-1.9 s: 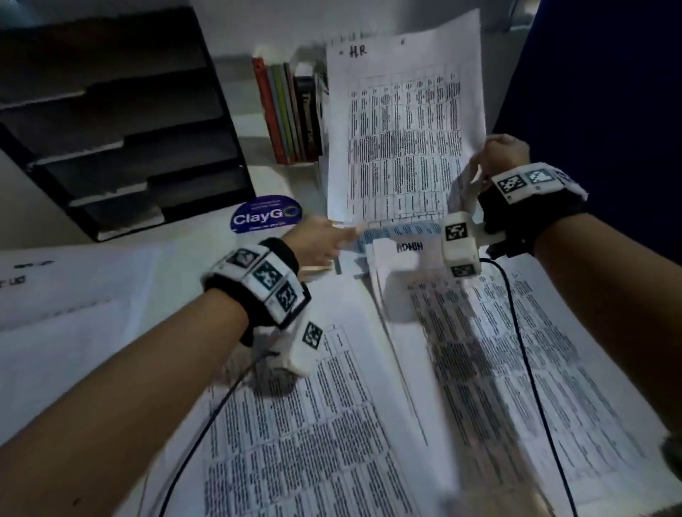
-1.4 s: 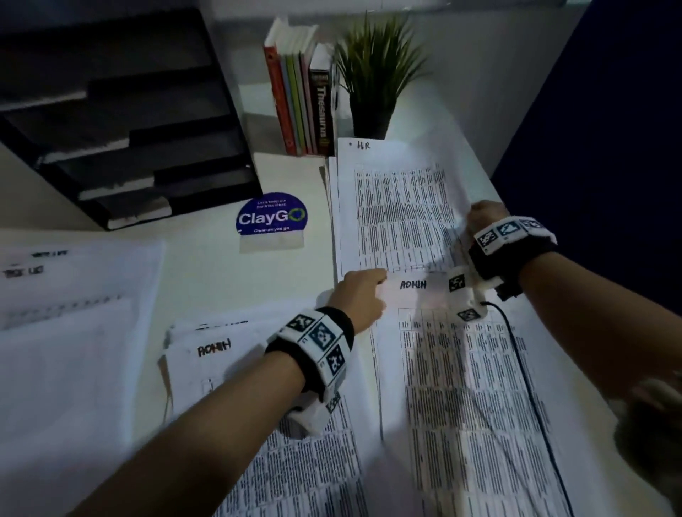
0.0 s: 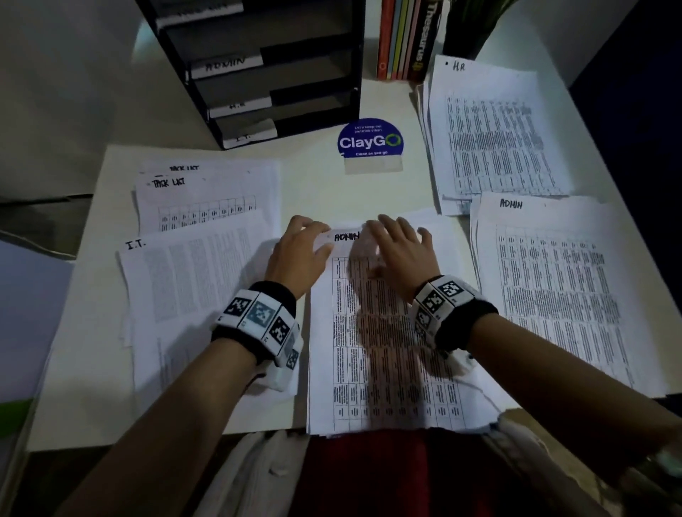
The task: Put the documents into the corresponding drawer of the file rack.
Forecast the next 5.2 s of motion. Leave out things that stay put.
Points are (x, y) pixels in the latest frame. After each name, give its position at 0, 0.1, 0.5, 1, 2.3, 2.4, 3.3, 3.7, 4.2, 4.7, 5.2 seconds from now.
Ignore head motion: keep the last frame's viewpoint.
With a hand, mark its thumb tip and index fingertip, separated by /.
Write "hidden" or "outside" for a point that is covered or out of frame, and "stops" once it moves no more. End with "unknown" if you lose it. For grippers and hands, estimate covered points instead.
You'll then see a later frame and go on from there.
sheets marked H.R.: hidden hidden (359, 231) (359, 231) (346, 236) (347, 235) (351, 230) (352, 232) (354, 236) (352, 252) (334, 228)
left hand: (329, 239)/(326, 223) (330, 227)/(327, 228) (330, 242)/(326, 254) (328, 236)/(324, 219) (329, 245)/(325, 255) (328, 241)/(326, 245) (335, 253)/(334, 243) (342, 253)/(336, 244) (321, 234)/(323, 217) (331, 234)/(335, 239) (328, 246)/(326, 254)
right hand: (370, 268)/(370, 218) (373, 265)/(372, 219) (375, 265)/(370, 227) (382, 294)/(369, 260) (369, 266)/(360, 229) (374, 273)/(362, 238) (338, 238)/(361, 258) (352, 244)/(373, 257) (365, 249)/(351, 248) (369, 242)/(373, 224) (380, 227)/(368, 224)

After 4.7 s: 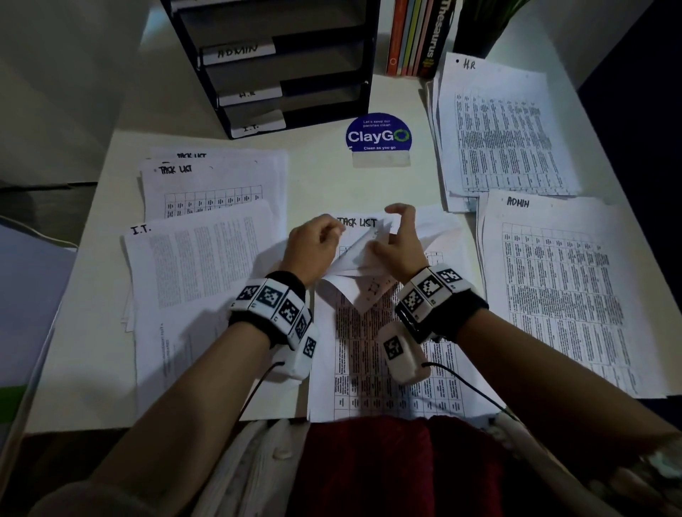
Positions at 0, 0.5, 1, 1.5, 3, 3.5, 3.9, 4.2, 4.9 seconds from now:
sheets marked H.R.: (358, 245) (341, 220) (362, 193) (391, 61) (511, 112) (514, 132) stops
sheet marked ADMIN: (390, 325) (396, 323) (392, 323) (404, 324) (404, 324) (404, 324) (392, 320) (383, 327) (396, 337)
left hand: (338, 225)/(342, 230) (334, 238)/(332, 246) (313, 174)/(311, 173) outside/(283, 2) (470, 156)/(459, 155) (435, 176)/(440, 176) (342, 226)/(340, 209) (315, 256)/(298, 230) (340, 220)/(337, 219)
right hand: (376, 236)/(381, 217) (388, 219)/(376, 216) (378, 238)/(364, 227) (424, 145)/(480, 111) (582, 185)/(589, 183) (568, 193)/(569, 184) (528, 189)/(539, 177) (395, 268)/(393, 245) (389, 279)/(378, 260)

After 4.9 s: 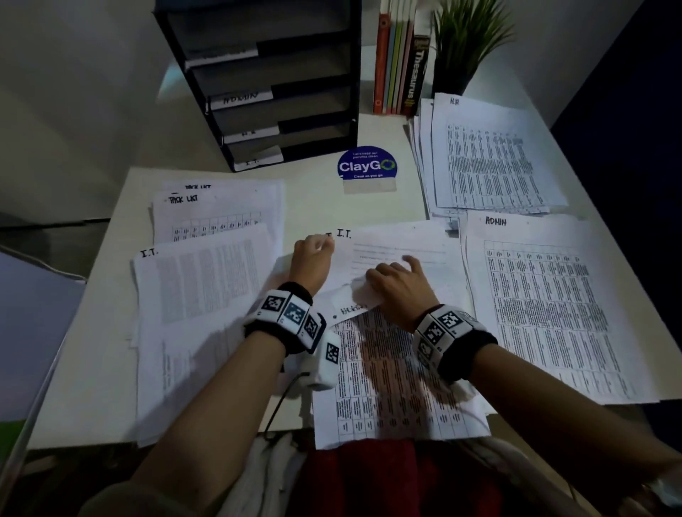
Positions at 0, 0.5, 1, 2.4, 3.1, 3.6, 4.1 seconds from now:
sheets marked TASK LIST: hidden (358, 235) (358, 235) (351, 267) (356, 235) (310, 143) (259, 96)
sheet marked ADMIN: (389, 352) (392, 348) (388, 342) (388, 336) (381, 323) (371, 326) (344, 314)
bunch of text sheets marked I.T.: (384, 245) (371, 274) (349, 268) hidden hidden (348, 243) hidden
faintly printed sheets marked I.T.: (205, 325) (205, 325) (205, 325) (205, 325) (205, 325) (205, 325) (218, 314)
left hand: (330, 237)/(328, 237) (356, 274)/(354, 277) (324, 233)/(319, 218) (323, 229)/(325, 229) (341, 265)/(337, 250) (240, 104)/(238, 100) (243, 223)/(200, 202)
right hand: (379, 291)/(367, 274) (380, 261)/(387, 252) (365, 261)/(363, 251) (367, 275)/(360, 261) (355, 266)/(359, 257) (363, 250)/(366, 233) (343, 133)/(329, 138)

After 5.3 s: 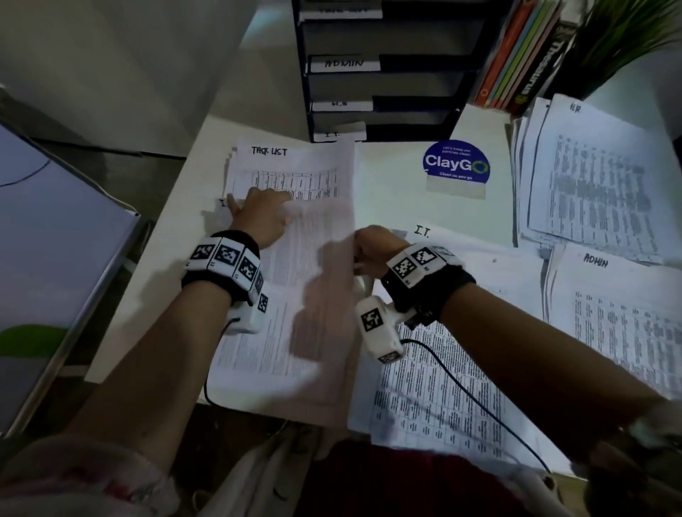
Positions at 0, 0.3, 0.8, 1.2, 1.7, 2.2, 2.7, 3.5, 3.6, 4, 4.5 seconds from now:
sheet marked ADMIN: (442, 368) (442, 368) (477, 380) (466, 392) (469, 386) (460, 378) (455, 371) (455, 364) (459, 363) (453, 366) (457, 369)
sheet marked ADMIN: hidden hidden hidden hidden (426, 253) (422, 254) (420, 257) (419, 253) (419, 252) (419, 250) (481, 188)
bunch of text sheets marked I.T.: (458, 243) (458, 243) (458, 243) (458, 243) (440, 281) (426, 289) (425, 275) (423, 251) (424, 254) (429, 268) hidden
faintly printed sheets marked I.T.: (288, 309) (273, 300) stops
left hand: (279, 214)/(286, 201) (328, 202)/(324, 184) (424, 247)/(418, 249) (424, 246)/(422, 224) (395, 249)/(413, 241) (391, 259)/(400, 231) (403, 231)/(395, 260) (392, 244)/(395, 257) (387, 246)/(394, 256) (403, 270)/(396, 280) (448, 120)/(448, 149)
right hand: (347, 247)/(339, 244) (441, 186)/(431, 172) (446, 274)/(435, 246) (440, 295)/(435, 292) (451, 282)/(452, 261) (437, 283)/(436, 267) (441, 297)/(437, 283) (439, 245)/(447, 241) (450, 233)/(447, 252) (432, 273)/(426, 265) (449, 263)/(449, 252)

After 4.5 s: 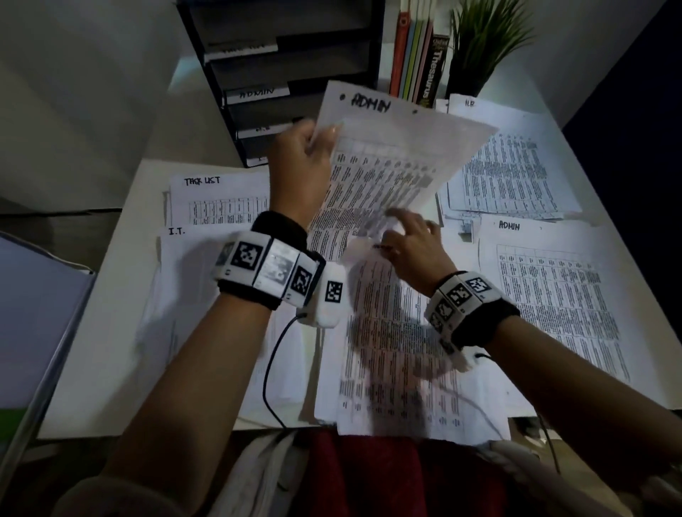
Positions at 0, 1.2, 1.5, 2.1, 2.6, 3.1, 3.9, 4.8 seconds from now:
sheet marked ADMIN: (400, 341) (596, 178) (555, 274) (561, 304) stops
bunch of text sheets marked I.T.: hidden (416, 328) (416, 328) (416, 328) (402, 335) (402, 332) (402, 333) (407, 329)
left hand: (334, 124)/(337, 147) (505, 251)/(471, 228) (493, 330)/(447, 271) (384, 290)/(330, 257) (345, 280)/(365, 285) (327, 265)/(321, 239) (326, 235)/(323, 238) (333, 224)/(351, 244)
right hand: (381, 250)/(380, 241) (669, 211)/(667, 208) (636, 294)/(626, 294) (515, 275)/(522, 250) (407, 289)/(399, 251) (409, 277)/(392, 240) (409, 298)/(388, 277) (409, 283)/(390, 263)

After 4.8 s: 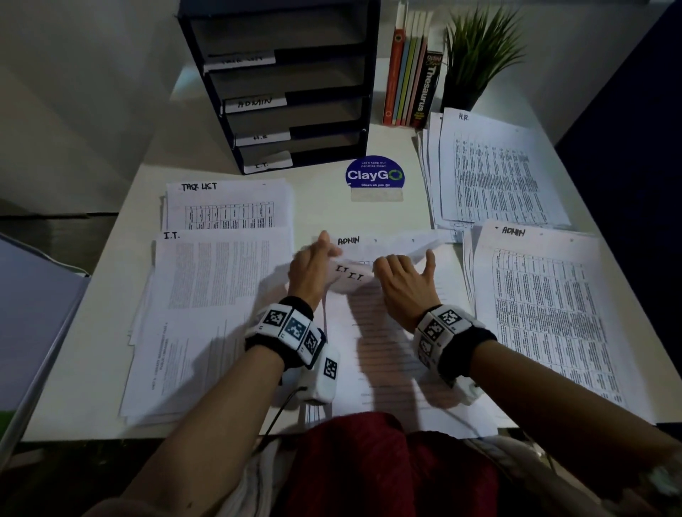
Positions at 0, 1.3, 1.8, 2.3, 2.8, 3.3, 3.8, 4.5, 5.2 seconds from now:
bunch of text sheets marked I.T.: (394, 336) (248, 248) (222, 323) (208, 322) stops
sheet marked ADMIN: (373, 244) (373, 244) (373, 244) (373, 244) (373, 244) (390, 332) stops
sheets marked TASK LIST: hidden hidden hidden hidden hidden (369, 247) (362, 246) (362, 244) (354, 276)
left hand: (324, 230)/(342, 250) (158, 245)/(160, 251) (168, 307)/(140, 315) (297, 253)/(308, 254) (325, 263)/(328, 265) (317, 258)/(320, 248) (336, 255)/(341, 257) (325, 245)/(333, 225) (328, 227)/(330, 224)
right hand: (399, 290)/(380, 269) (304, 273)/(307, 259) (280, 325)/(286, 314) (382, 270)/(379, 262) (383, 301)/(376, 260) (378, 296)/(379, 254) (366, 307)/(372, 240) (379, 253)/(375, 248) (369, 280)/(368, 262)

